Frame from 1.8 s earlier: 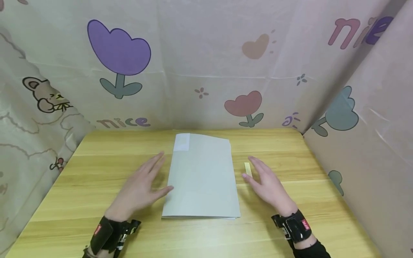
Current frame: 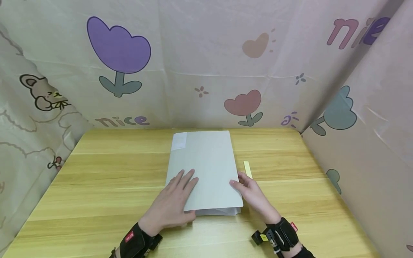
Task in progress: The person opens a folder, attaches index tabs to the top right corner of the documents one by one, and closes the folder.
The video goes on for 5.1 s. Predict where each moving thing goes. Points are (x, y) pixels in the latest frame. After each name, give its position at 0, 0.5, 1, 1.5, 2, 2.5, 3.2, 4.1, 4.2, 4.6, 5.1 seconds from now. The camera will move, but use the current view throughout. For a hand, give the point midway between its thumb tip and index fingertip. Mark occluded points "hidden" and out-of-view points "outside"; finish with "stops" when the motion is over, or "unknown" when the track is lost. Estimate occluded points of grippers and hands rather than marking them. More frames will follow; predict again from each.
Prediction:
pale grey folder: (203, 170) (202, 168) (201, 167) (197, 160) (175, 148) (140, 154) (127, 165) (132, 175) (132, 175) (127, 171) (127, 161)
left hand: (192, 196) (197, 196) (205, 195) (192, 183) (156, 173) (110, 181) (129, 184) (133, 190) (133, 190) (135, 188) (159, 175)
right hand: (229, 177) (225, 176) (222, 176) (222, 168) (212, 194) unknown

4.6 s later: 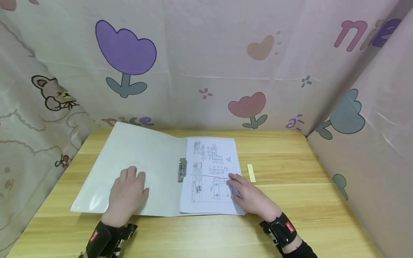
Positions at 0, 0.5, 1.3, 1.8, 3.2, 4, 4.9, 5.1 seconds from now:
pale grey folder: (131, 171) (131, 161) (140, 153) stops
pad of yellow index tabs: (251, 173) (251, 173) (248, 171) (233, 157) (204, 155) (207, 157) (207, 160) (208, 161)
left hand: (138, 188) (162, 176) (199, 175) (199, 176) (200, 153) (202, 155) stops
right hand: (226, 191) (237, 178) (250, 174) (233, 161) (204, 167) (205, 175) (209, 168) (212, 166)

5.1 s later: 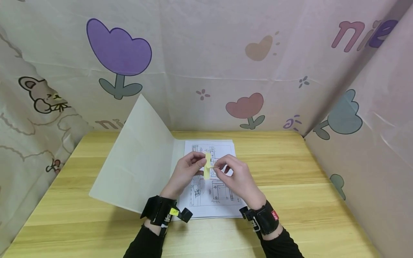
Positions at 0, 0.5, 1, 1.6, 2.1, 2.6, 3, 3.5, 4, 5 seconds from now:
pad of yellow index tabs: (207, 166) (209, 170) (211, 174) (211, 175) (213, 183) (221, 211) (222, 228) (222, 228) stops
yellow index tab: (211, 164) (217, 161) (221, 160) (224, 160) (238, 154) (250, 156) (247, 157) (246, 152) (241, 147) (233, 151)
left hand: (202, 160) (205, 163) (210, 168) (210, 169) (213, 174) (212, 207) (215, 227) (213, 235) (217, 179) (219, 163)
right hand: (211, 169) (219, 161) (224, 159) (229, 155) (241, 159) (249, 164) (247, 162) (246, 154) (240, 149) (232, 153)

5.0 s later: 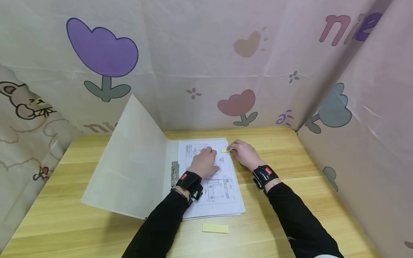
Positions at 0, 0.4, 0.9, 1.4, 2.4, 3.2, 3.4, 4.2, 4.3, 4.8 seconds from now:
left hand: (214, 162) (213, 161) (213, 161) (220, 157) (217, 160) (220, 157) (218, 159) (216, 160) (215, 161) (210, 182)
right hand: (226, 151) (226, 151) (225, 152) (226, 153) (225, 155) (225, 155) (226, 155) (230, 154) (232, 154) (229, 159)

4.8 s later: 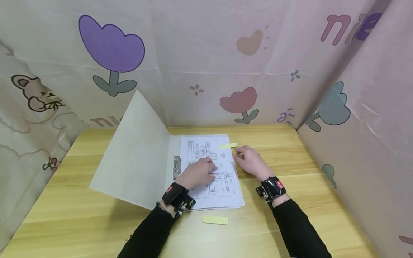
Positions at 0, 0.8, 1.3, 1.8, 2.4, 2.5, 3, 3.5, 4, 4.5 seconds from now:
pale grey folder: (134, 152) (134, 152) (134, 152) (134, 152) (134, 152) (134, 152) (134, 152) (123, 154) (128, 151) (123, 151)
yellow index tab: (229, 145) (229, 145) (229, 145) (229, 145) (229, 140) (219, 131) (152, 119) (153, 126) (147, 122) (147, 122)
technical drawing sheet: (209, 171) (209, 171) (208, 167) (208, 163) (204, 159) (201, 156) (171, 157) (170, 161) (167, 162) (159, 165)
left hand: (211, 176) (208, 201) (205, 196) (206, 186) (192, 184) (186, 180) (164, 178) (164, 188) (173, 194) (177, 188)
right hand: (230, 155) (227, 171) (228, 166) (228, 169) (229, 157) (225, 159) (217, 175) (216, 176) (215, 177) (212, 216)

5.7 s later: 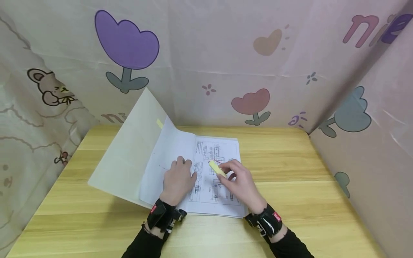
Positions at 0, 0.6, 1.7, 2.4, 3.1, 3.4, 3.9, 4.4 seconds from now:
pad of yellow index tabs: (217, 169) (209, 161) (208, 165) (209, 166) (210, 167) (211, 169) (212, 171) (214, 173)
yellow index tab: hidden hidden hidden hidden (212, 169) (215, 166) (218, 163) (220, 163)
left hand: (189, 171) (200, 157) (200, 159) (202, 160) (203, 161) (204, 162) (206, 164) (208, 166)
right hand: (214, 174) (206, 167) (207, 179) (207, 180) (211, 175) (212, 169) (218, 167) (222, 163)

